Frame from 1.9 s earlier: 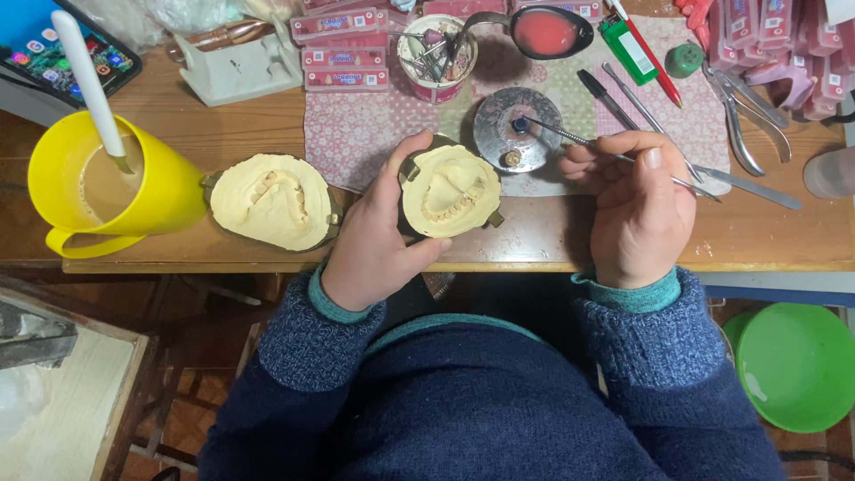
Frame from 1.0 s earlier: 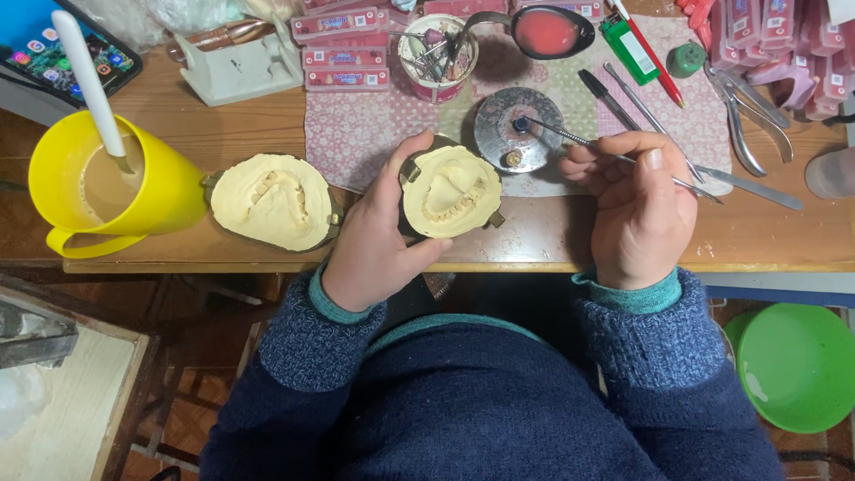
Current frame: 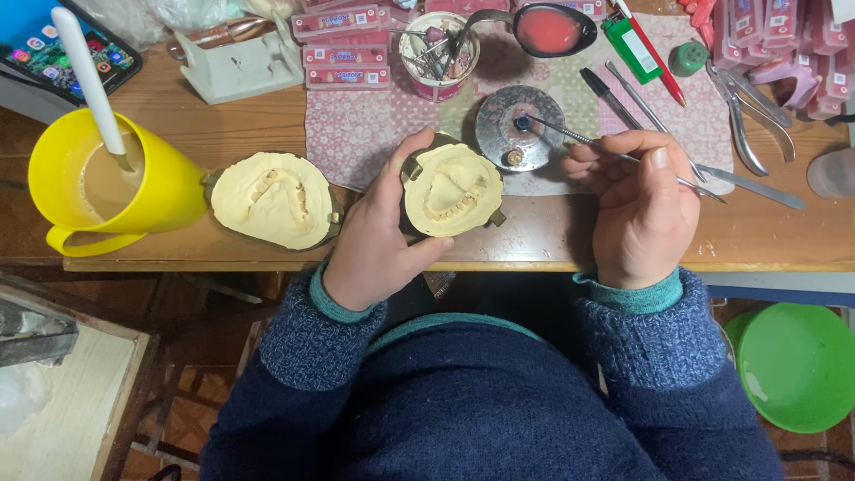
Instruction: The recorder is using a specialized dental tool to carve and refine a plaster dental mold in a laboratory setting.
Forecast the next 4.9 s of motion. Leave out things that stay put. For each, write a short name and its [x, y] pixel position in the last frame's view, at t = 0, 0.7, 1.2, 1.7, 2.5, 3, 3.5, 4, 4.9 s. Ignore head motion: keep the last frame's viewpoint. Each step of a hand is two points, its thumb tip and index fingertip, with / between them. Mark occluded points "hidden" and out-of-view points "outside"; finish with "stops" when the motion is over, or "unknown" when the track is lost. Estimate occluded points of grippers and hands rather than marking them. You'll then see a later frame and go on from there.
double-ended metal dental carving tool: [627, 158] [625, 156] [626, 157] [626, 157] [551, 259] [549, 259] [533, 268] [531, 242] [524, 239]
right hand: [663, 152]/[617, 149] [663, 148]/[615, 148] [666, 149]/[617, 149] [667, 154]/[617, 149] [564, 270]/[553, 252] [562, 264]/[553, 254] [524, 253]/[531, 256] [498, 220]/[521, 235] [498, 224]/[485, 219]

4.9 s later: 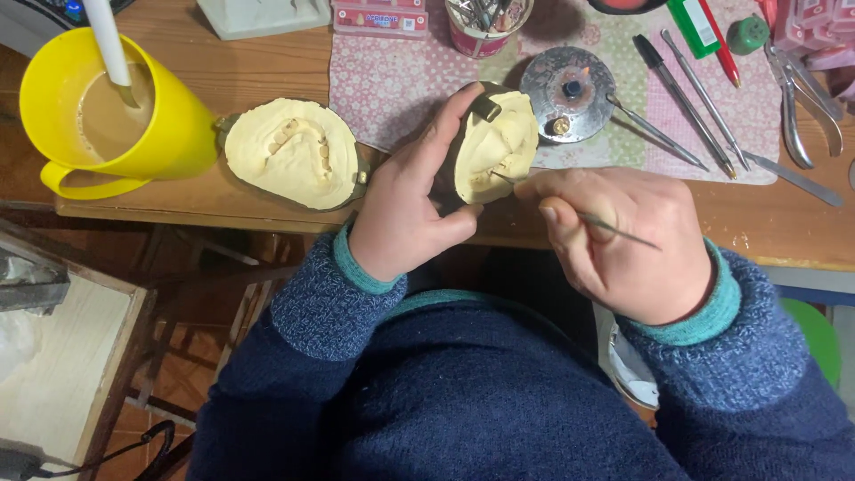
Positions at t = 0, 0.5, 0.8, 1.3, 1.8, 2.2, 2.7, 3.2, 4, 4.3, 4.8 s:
double-ended metal dental carving tool: [574, 212] [591, 182] [599, 184] [600, 200] [601, 218] [595, 231] [585, 226] [587, 209] [584, 243] [601, 254] [608, 247]
left hand: [475, 208]/[467, 93] [478, 204]/[463, 85] [477, 203]/[461, 87] [474, 202]/[460, 88] [469, 203]/[463, 93] [465, 204]/[464, 95] [462, 204]/[471, 102] [463, 205]/[472, 105] [463, 205]/[476, 111] [463, 203]/[476, 111] [467, 200]/[461, 101]
right hand: [548, 195]/[532, 189] [561, 156]/[539, 170] [577, 154]/[552, 176] [582, 190]/[553, 179] [596, 219]/[560, 199] [594, 226]/[557, 213] [577, 221]/[548, 206] [551, 193]/[548, 194] [568, 243]/[536, 222] [584, 250]/[552, 239] [586, 236]/[567, 231]

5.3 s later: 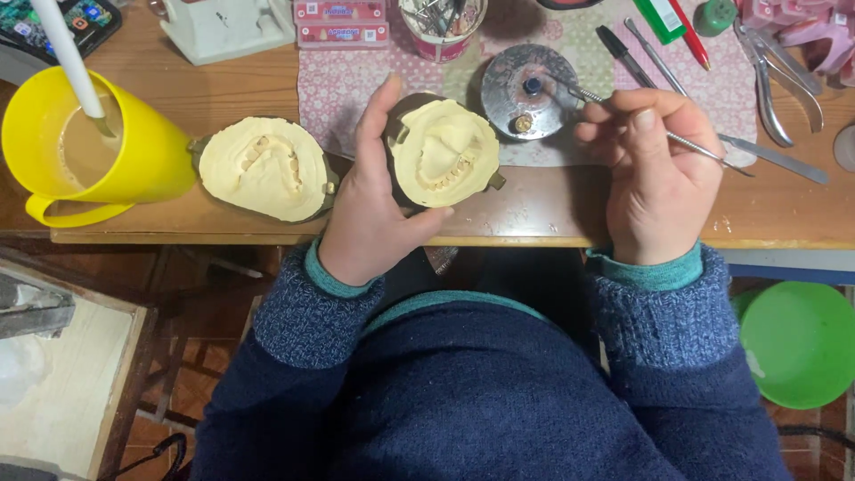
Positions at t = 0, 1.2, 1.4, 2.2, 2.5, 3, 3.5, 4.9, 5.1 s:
left hand: [446, 202]/[395, 88] [445, 205]/[419, 89] [445, 203]/[416, 86] [444, 202]/[418, 82] stops
right hand: [646, 109]/[626, 107] [696, 113]/[646, 112] [694, 114]/[644, 113] [678, 112]/[638, 110] [676, 114]/[637, 103] [685, 113]/[633, 105] stops

